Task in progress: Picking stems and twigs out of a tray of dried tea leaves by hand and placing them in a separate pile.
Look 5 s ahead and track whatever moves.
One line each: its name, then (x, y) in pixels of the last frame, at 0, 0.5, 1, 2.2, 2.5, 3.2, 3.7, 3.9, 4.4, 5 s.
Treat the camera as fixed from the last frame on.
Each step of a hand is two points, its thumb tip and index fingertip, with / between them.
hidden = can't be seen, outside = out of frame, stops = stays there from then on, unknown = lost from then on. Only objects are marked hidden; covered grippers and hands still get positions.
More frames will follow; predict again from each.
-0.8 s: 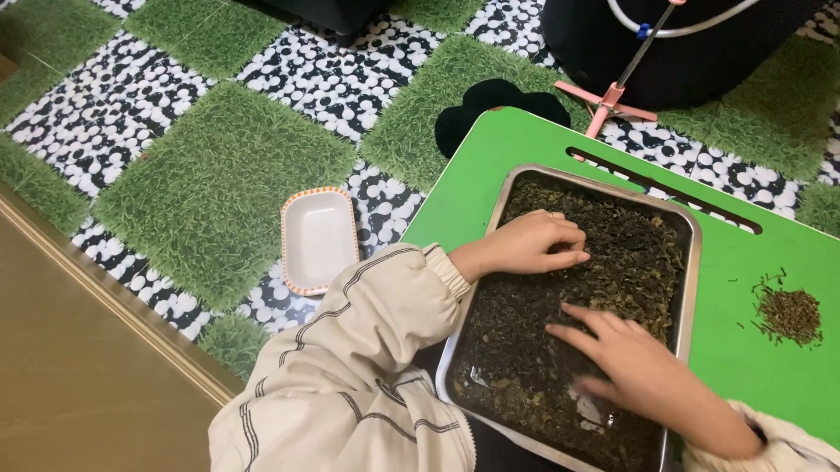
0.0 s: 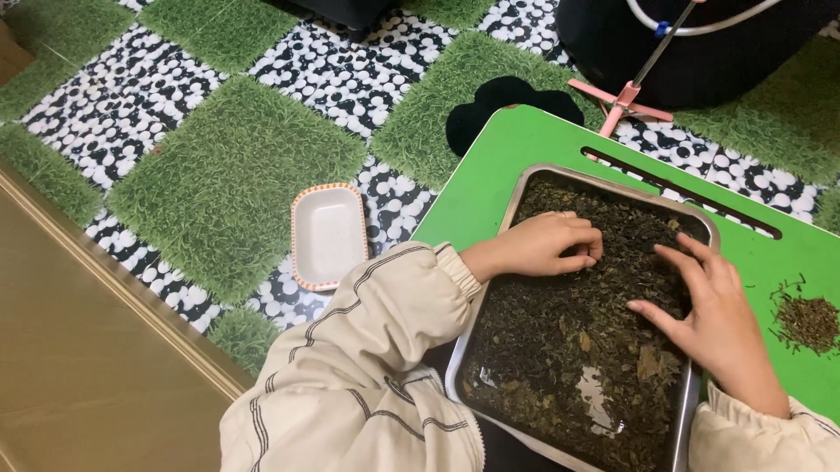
large tan dried tea leaf: (652, 361) (652, 361) (652, 361) (652, 361) (652, 361) (652, 361) (652, 361) (652, 361) (614, 338) (620, 318)
left hand: (586, 261)/(590, 258) (585, 265)/(587, 260) (575, 246)/(578, 239) (573, 286)/(574, 280) (583, 264)/(583, 260) (555, 282)/(562, 276) (560, 265)/(560, 260) (566, 261)/(573, 262) (563, 265)/(567, 266) (565, 267)/(564, 266)
right hand: (631, 308)/(657, 251) (586, 341)/(588, 273) (644, 302)/(657, 259) (652, 297)/(656, 287) (650, 299)/(658, 282) (656, 298)/(660, 278) (653, 299)/(653, 286) (652, 299)/(651, 287) (631, 385)/(609, 377) (628, 363)/(612, 355)

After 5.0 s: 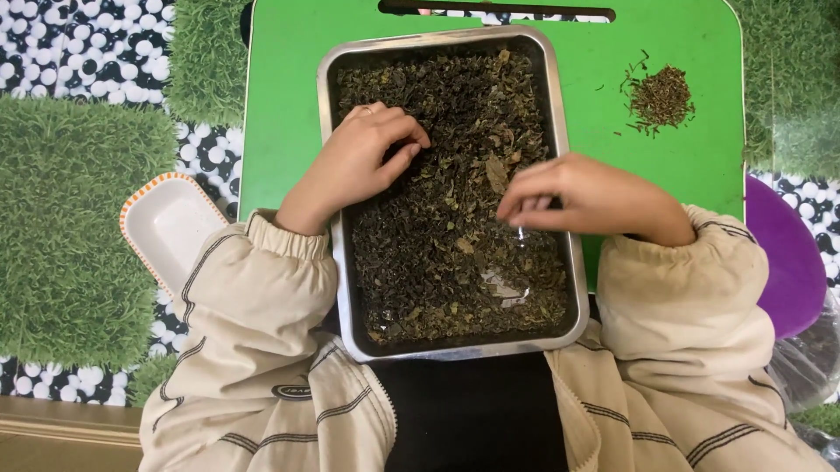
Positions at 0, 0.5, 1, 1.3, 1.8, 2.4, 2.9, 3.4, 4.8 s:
left hand: (416, 147)/(416, 146) (416, 146)/(416, 145) (416, 147)/(416, 145) (417, 147)/(417, 145) (420, 153)/(420, 150) (421, 158)/(421, 154) (419, 158)/(417, 156) (419, 161)/(417, 161) (460, 186)/(457, 186)
right hand: (518, 218)/(503, 215) (499, 179)/(476, 162) (504, 197)/(499, 187) (501, 193)/(497, 186) (486, 189)/(482, 181) (483, 211)/(481, 211) (468, 221)/(466, 218) (466, 221)/(466, 216) (471, 186)/(471, 179)

